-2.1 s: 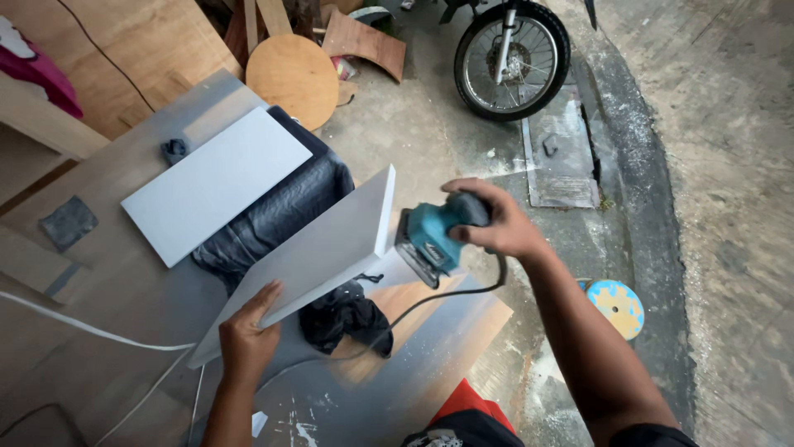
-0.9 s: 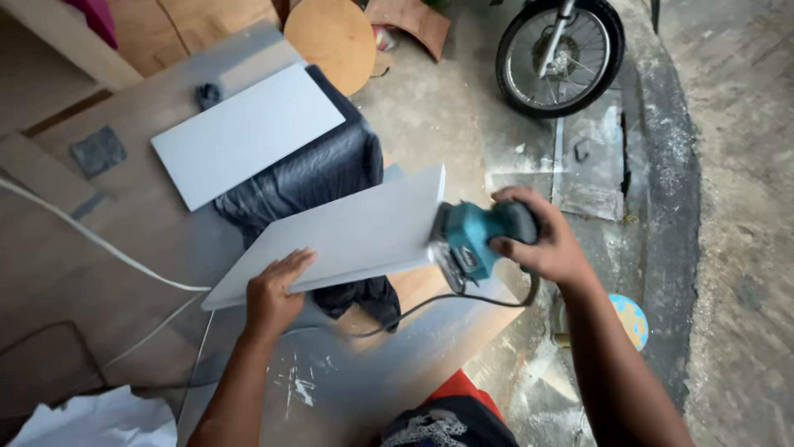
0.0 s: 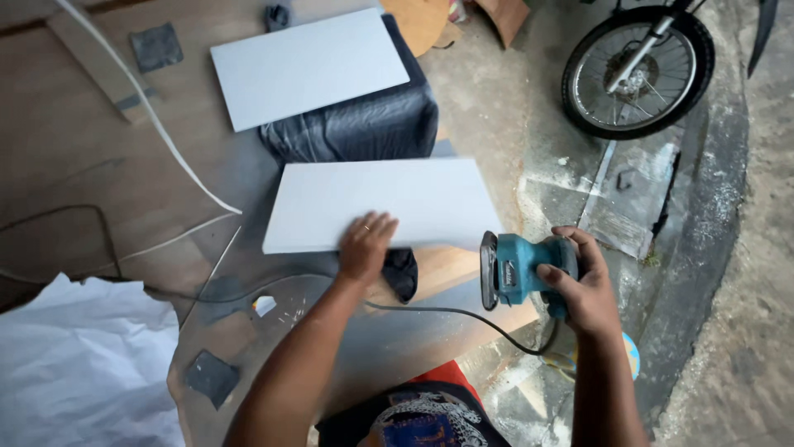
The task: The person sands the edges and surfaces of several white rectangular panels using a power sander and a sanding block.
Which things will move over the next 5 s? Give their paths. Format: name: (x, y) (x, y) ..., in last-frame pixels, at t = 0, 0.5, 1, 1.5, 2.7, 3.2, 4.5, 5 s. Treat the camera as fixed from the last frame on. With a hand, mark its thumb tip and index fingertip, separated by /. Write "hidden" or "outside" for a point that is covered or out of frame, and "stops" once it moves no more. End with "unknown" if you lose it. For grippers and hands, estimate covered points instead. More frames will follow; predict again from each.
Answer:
teal power sander: (524, 268) (446, 246) (366, 246) (359, 217) (298, 190) (284, 203) (408, 177) (288, 181)
left hand: (385, 233)/(396, 224) (346, 273)/(347, 260) (292, 262)/(288, 259) (288, 265)/(290, 268) (289, 275)/(296, 277) (301, 283)/(296, 277) (291, 264)/(295, 270) (293, 265)/(294, 270)
right hand: (548, 265)/(561, 234) (453, 242)/(472, 212) (372, 257)/(359, 216) (370, 224)/(358, 187) (301, 197)/(295, 161) (293, 209)/(262, 174) (407, 177)/(417, 140) (281, 192)/(282, 151)

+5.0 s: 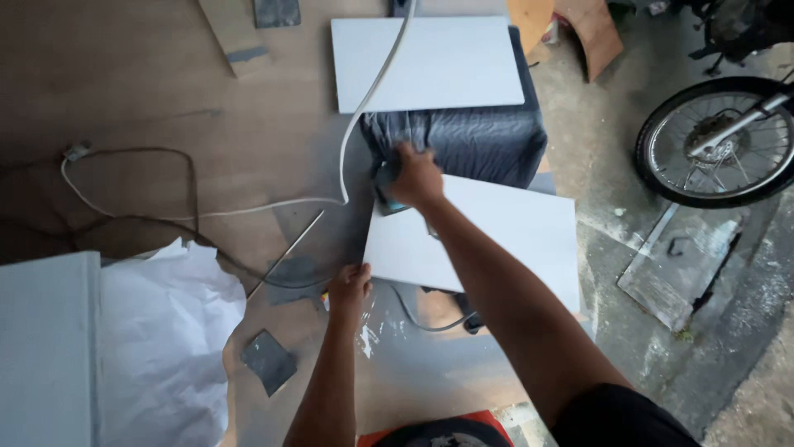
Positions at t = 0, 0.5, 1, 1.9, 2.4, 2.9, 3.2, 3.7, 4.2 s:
teal power sander: (395, 183) (406, 165) (453, 181) (566, 194) (565, 284) (575, 201) (573, 288) (503, 272) (496, 285)
left hand: (369, 265)/(364, 268) (365, 263)/(364, 271) (366, 266)/(368, 269) (363, 265)/(364, 270) (364, 266)/(363, 267) (364, 266)/(363, 270) (367, 268)/(367, 268) (368, 264)/(365, 267) (371, 275)/(371, 284)
right hand: (386, 192)/(396, 150) (403, 173)/(410, 133) (451, 176)/(462, 147) (570, 193)/(588, 162) (565, 294)/(584, 260) (580, 203)/(595, 169) (574, 300)/(596, 266) (496, 287)/(521, 246) (491, 302)/(510, 258)

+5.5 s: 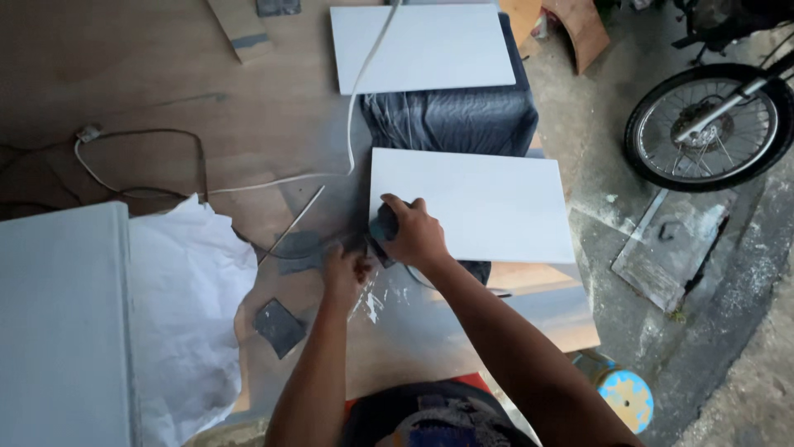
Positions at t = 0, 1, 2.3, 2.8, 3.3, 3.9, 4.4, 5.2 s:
teal power sander: (385, 231) (552, 171) (673, 192) (575, 267) (526, 304) (524, 251) (547, 177) (521, 281)
white rectangular panel with gray back: (468, 206) (465, 208) (533, 150) (454, 179) (447, 188) (442, 194) (450, 196) (464, 185)
left hand: (359, 251)/(363, 254) (390, 173)/(372, 180) (468, 210)/(455, 189) (443, 236)/(447, 215) (436, 254)/(440, 240) (430, 267)/(435, 259) (437, 264)/(442, 262) (431, 252)/(439, 245)
right hand: (388, 246)/(384, 195) (551, 173)/(575, 142) (671, 207)/(762, 169) (579, 294)/(638, 231) (528, 338)/(563, 274) (530, 269)/(554, 216) (557, 177)/(571, 149) (539, 321)/(538, 249)

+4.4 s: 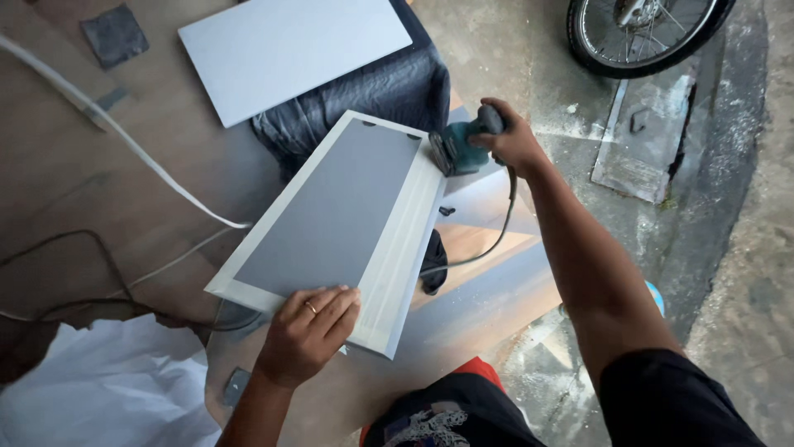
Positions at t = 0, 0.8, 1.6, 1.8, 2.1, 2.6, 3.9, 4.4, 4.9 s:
teal power sander: (464, 144) (429, 316) (465, 137) (435, 233) (426, 280) (426, 219) (373, 8) (377, 137) (376, 218)
white rectangular panel with gray back: (342, 227) (350, 219) (348, 206) (351, 191) (346, 183) (284, 180) (315, 158) (306, 165) (315, 169)
left hand: (351, 308)/(357, 304) (333, 306)/(345, 289) (327, 292)/(328, 272) (299, 279)/(316, 263) (297, 269)/(295, 256) (299, 267)/(276, 235) (332, 293)/(302, 243) (339, 272)/(300, 213) (330, 281)/(308, 219)
right hand: (472, 141)/(479, 104) (464, 350)/(435, 277) (477, 147)/(482, 84) (456, 255)/(440, 181) (452, 307)/(415, 233) (436, 244)/(495, 185) (387, 7)/outside (392, 150)/(413, 97) (390, 241)/(427, 155)

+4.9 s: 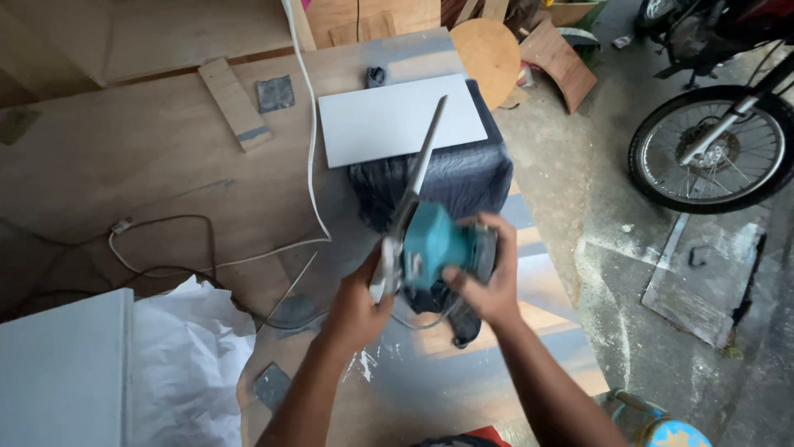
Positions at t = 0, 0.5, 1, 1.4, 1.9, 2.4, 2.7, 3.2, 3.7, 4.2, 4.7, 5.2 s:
teal power sander: (437, 251) (449, 276) (499, 140) (485, 169) (482, 359) (541, 368) (556, 332) (539, 279) (527, 278) (543, 275) (566, 248) (597, 164)
white rectangular panel with gray back: (412, 199) (419, 221) (415, 233) (413, 229) (362, 222) (434, 241) (440, 265) (437, 263) (443, 262) stops
left hand: (388, 292)/(386, 241) (391, 310)/(404, 254) (378, 324)/(395, 266) (379, 317)/(393, 259) (340, 262)/(325, 248) (370, 239)/(358, 229) (378, 234)/(375, 231) (363, 235)/(354, 226) (469, 436)/(476, 427) (477, 407)/(489, 396) (329, 353)/(305, 352) (479, 249)/(458, 239)
right hand: (443, 271)/(485, 215) (462, 301)/(469, 244) (513, 140)/(514, 98) (491, 178)/(498, 133) (495, 375)/(511, 317) (551, 381)/(585, 330) (566, 342)/(598, 301) (551, 281)/(568, 253) (553, 293)/(569, 265) (571, 281)/(578, 264) (584, 248)/(596, 223) (612, 164)/(622, 140)

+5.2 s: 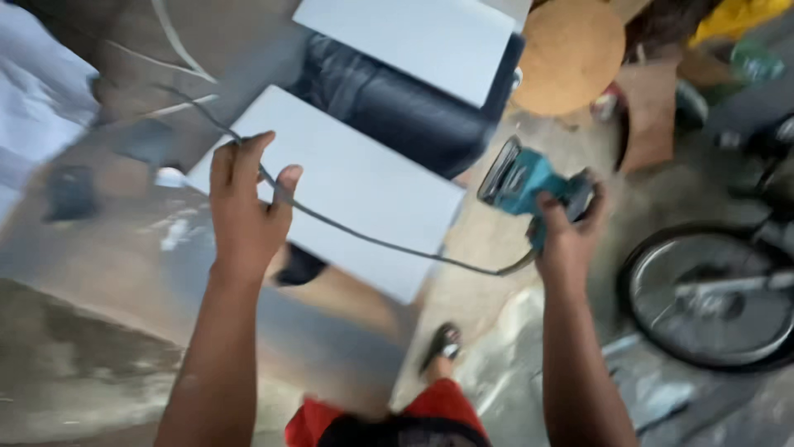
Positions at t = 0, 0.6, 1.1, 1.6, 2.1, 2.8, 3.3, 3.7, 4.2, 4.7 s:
teal power sander: (533, 186) (599, 99) (494, 69) (489, 42) (499, 6) (498, 6) (465, 5) (466, 29) (496, 1) outside
left hand: (297, 172)/(271, 138) (449, 146)/(435, 118) (448, 118)/(438, 117) (451, 129)/(439, 127) (469, 135)/(454, 135) (492, 123)/(482, 123) (485, 123)/(475, 128) (483, 128)/(474, 130) (486, 122)/(479, 122) (487, 115)/(474, 114)
right hand: (544, 194)/(583, 178) (606, 98)/(630, 53) (503, 82)/(485, 39) (498, 49)/(484, 11) (505, 13)/outside (510, 9)/outside (478, 12)/outside (479, 37)/(446, 10) (510, 6)/outside (502, 5)/outside

